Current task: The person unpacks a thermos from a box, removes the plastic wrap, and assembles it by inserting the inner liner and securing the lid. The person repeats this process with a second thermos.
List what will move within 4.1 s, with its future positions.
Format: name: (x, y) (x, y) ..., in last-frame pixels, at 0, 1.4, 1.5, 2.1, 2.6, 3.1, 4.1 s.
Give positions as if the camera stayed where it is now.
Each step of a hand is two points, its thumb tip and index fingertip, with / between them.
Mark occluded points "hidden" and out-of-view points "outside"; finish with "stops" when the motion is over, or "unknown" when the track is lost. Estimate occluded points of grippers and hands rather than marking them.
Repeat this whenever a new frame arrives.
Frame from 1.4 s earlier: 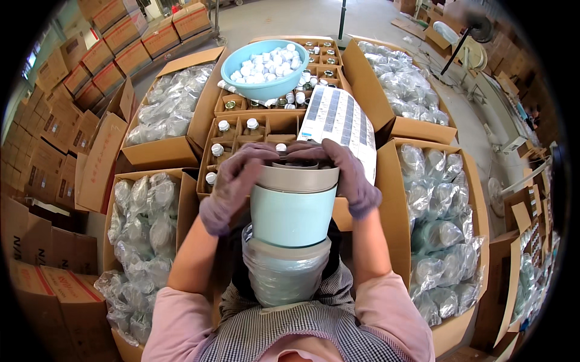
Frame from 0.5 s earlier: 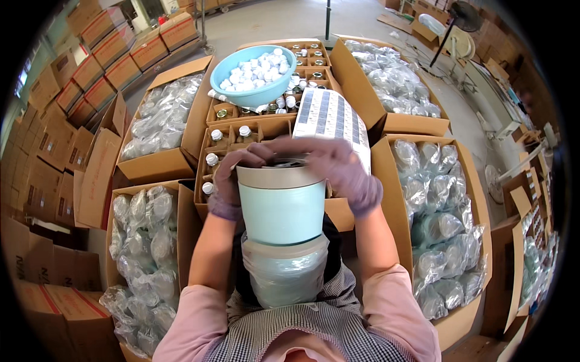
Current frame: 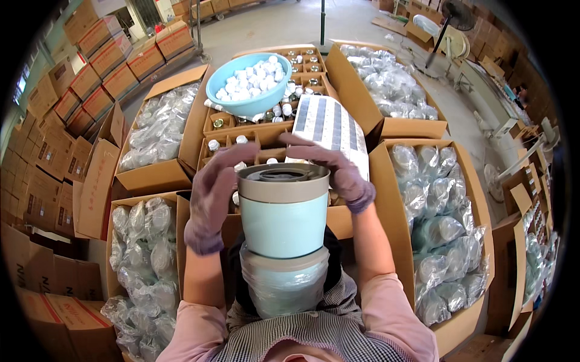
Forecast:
mint thermos body: (284, 243) (286, 263) (275, 264) (263, 262) (291, 235) (416, 202) (405, 216)
grey thermos lid: (283, 180) (282, 212) (261, 215) (255, 213) (312, 174) (389, 166) hidden
clear plastic bag: (284, 284) (269, 292) (267, 281) (232, 255) (291, 196) (412, 200) (408, 209)
left hand: (244, 173)/(258, 169) (231, 241)/(229, 219) (218, 209)/(210, 190) (178, 192)/(174, 182) (247, 239)/(241, 215) (409, 203)/(414, 188) (390, 255)/(392, 252)
right hand: (313, 183)/(283, 166) (321, 221)/(299, 194) (301, 252)/(280, 197) (268, 277)/(268, 183) (399, 212)/(382, 212) (432, 247)/(433, 240) (405, 243)/(403, 241)

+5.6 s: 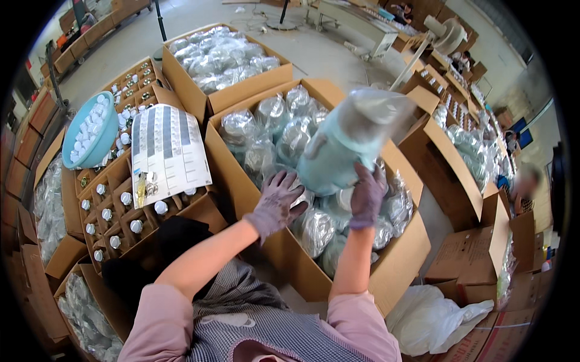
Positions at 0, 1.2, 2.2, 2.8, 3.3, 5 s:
mint thermos body: (343, 147) (138, 270) (115, 251) (127, 264) (129, 271) (125, 274)
grey thermos lid: (370, 113) (99, 219) (116, 208) (104, 211) (101, 218) (110, 218)
clear plastic bag: (355, 131) (155, 294) (109, 278) (139, 292) (143, 303) (152, 303)
metallic brand sticker: hidden (122, 246) (122, 261) (125, 246) (119, 253) hidden
left hand: (301, 212)/(299, 186) (186, 333)/(151, 312) (161, 182)/(148, 181) (103, 254)/(101, 249) (106, 259)/(99, 255) (138, 241)/(147, 233)
right hand: (356, 164)/(358, 157) (170, 298)/(149, 245) (109, 218)/(130, 201) (106, 200)/(114, 199) (104, 211)/(110, 206) (120, 190)/(123, 213)

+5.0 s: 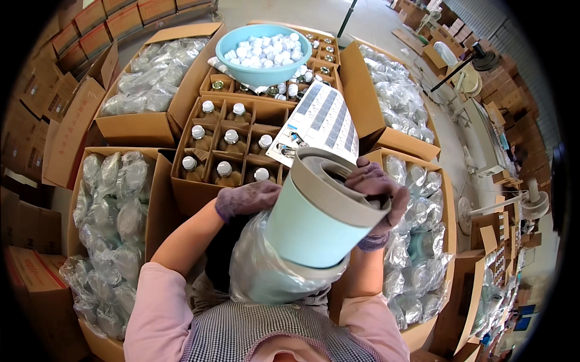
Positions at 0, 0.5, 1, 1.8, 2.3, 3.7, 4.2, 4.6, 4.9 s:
mint thermos body: (304, 240) (288, 224) (296, 243) (299, 245) stops
grey thermos lid: (340, 184) (301, 149) (320, 168) (320, 169) (321, 170) (319, 171) stops
clear plastic bag: (276, 271) (280, 287) stops
blue and white barcode sticker: hidden (298, 183) (311, 207) (312, 212) (311, 214) (309, 209) (310, 214) stops
left hand: (286, 200)/(291, 197) (287, 268)/(272, 246) (279, 189)/(277, 187) (278, 196)/(279, 195) (288, 210)/(278, 211) (280, 203)/(276, 203) (296, 214)/(290, 214) (277, 201)/(274, 201) (291, 204)/(282, 205)
right hand: (406, 192)/(357, 193) (329, 158)/(319, 144) (343, 180)/(338, 166) (343, 183)/(337, 171) (343, 186)/(337, 170) (342, 183)/(337, 167) (336, 184)/(328, 171) stops

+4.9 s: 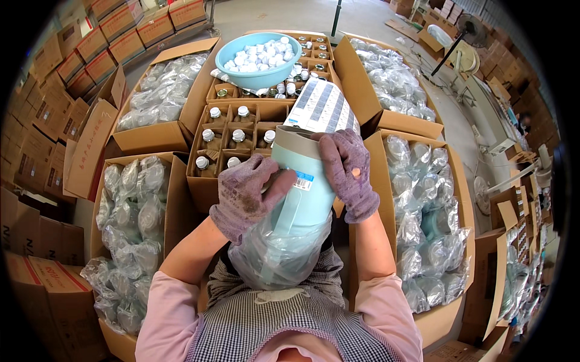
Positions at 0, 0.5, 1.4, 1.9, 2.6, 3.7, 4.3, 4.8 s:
mint thermos body: (294, 213) (293, 212) (294, 211) (290, 212) (307, 217) (297, 188) (273, 198) (286, 166)
grey thermos lid: (301, 141) (299, 141) (301, 140) (298, 142) (341, 154) (308, 127) (278, 134) (295, 109)
clear plastic bag: (278, 255) (277, 255) (276, 254) (275, 258) (287, 255) (289, 235) (267, 239) (278, 221)
sheet of barcode labels: (322, 110) (322, 110) (322, 110) (322, 110) (322, 110) (322, 110) (322, 110) (320, 123)
blue and white barcode sticker: (304, 181) (302, 184) (303, 183) (297, 192) (274, 142) (297, 126) (291, 117) (291, 117)
left hand: (283, 172)/(275, 173) (295, 191)/(279, 195) (293, 182)/(273, 191) (290, 199)/(275, 196) (265, 143)/(257, 147) (295, 123)/(297, 115) (240, 134)/(246, 134) (288, 120)/(282, 107)
right hand: (324, 150)/(315, 138) (324, 153)/(316, 140) (320, 153)/(315, 143) (318, 157)/(314, 147) (376, 164)/(360, 160) (328, 140)/(322, 132) (295, 134)/(294, 120) (326, 138)/(336, 124)

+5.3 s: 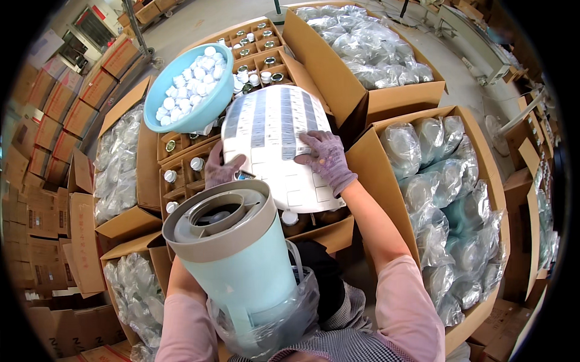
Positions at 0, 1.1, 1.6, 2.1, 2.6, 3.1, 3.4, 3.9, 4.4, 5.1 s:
grey thermos lid: (220, 217) (220, 217) (220, 217) (220, 217) (220, 217) (220, 217) (220, 217) (195, 215) (200, 221) (205, 224)
clear plastic bag: (267, 324) (267, 324) (267, 324) (267, 324) (267, 324) (267, 324) (267, 324) (260, 327) (256, 334) (258, 336)
sheet of barcode labels: (279, 147) (274, 153) (271, 153) (272, 154) (269, 154) (228, 172) stops
grey and white barcode label: hidden (282, 165) (285, 167) (289, 166) (283, 167) (329, 161) (237, 273) (216, 247) (228, 253) (228, 256)
left hand: (241, 158)/(232, 142) (260, 175)/(255, 155) (274, 176)/(277, 166) (274, 175)/(280, 170) (267, 179)/(273, 167) (227, 158)/(240, 154) (146, 251)/(158, 222) (197, 252)/(197, 250) (213, 255)/(210, 253) (207, 257)/(188, 250)
right hand: (297, 163)/(300, 138) (283, 180)/(283, 156) (286, 177)/(289, 165) (288, 176)/(290, 164) (290, 170)/(291, 163) (339, 175)/(343, 169) (263, 265)/(258, 242) (215, 210)/(207, 182) (217, 233)/(215, 204) (238, 264)/(206, 215)

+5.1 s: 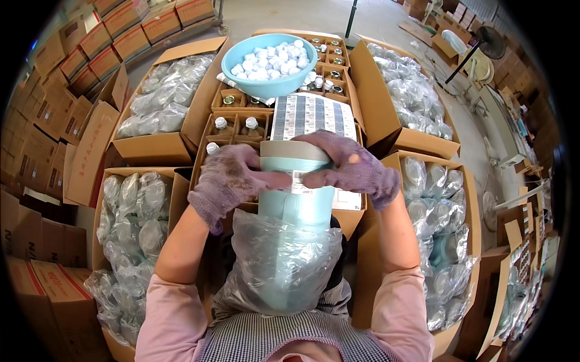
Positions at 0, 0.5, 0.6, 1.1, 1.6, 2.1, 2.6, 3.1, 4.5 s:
mint thermos body: (292, 224) (293, 238) (295, 239) (290, 264) (285, 262) (289, 234) stops
grey thermos lid: (292, 149) (293, 169) (301, 171) (287, 249) (286, 201) (296, 176) (277, 100) (307, 129) (293, 128)
clear plastic bag: (285, 265) (282, 274) (287, 279) (262, 297) (274, 297) stops
grey and white barcode label: (295, 182) (294, 208) (299, 209) hidden hidden hidden hidden hidden hidden
left hand: (268, 180)/(251, 170) (263, 163)/(252, 139) (277, 218)/(260, 178) (261, 238)/(272, 218) (219, 171)/(268, 168) (239, 204)/(242, 123) (267, 137)/(270, 110) (300, 150)/(310, 127) (293, 155)/(297, 129)
right hand: (310, 184)/(299, 142) (320, 223)/(293, 153) (319, 214)/(299, 154) (301, 253)/(295, 241) (365, 151)/(326, 155) (374, 158)/(350, 115) (320, 94)/(337, 71) (301, 140)/(304, 107) (287, 135)/(285, 122)

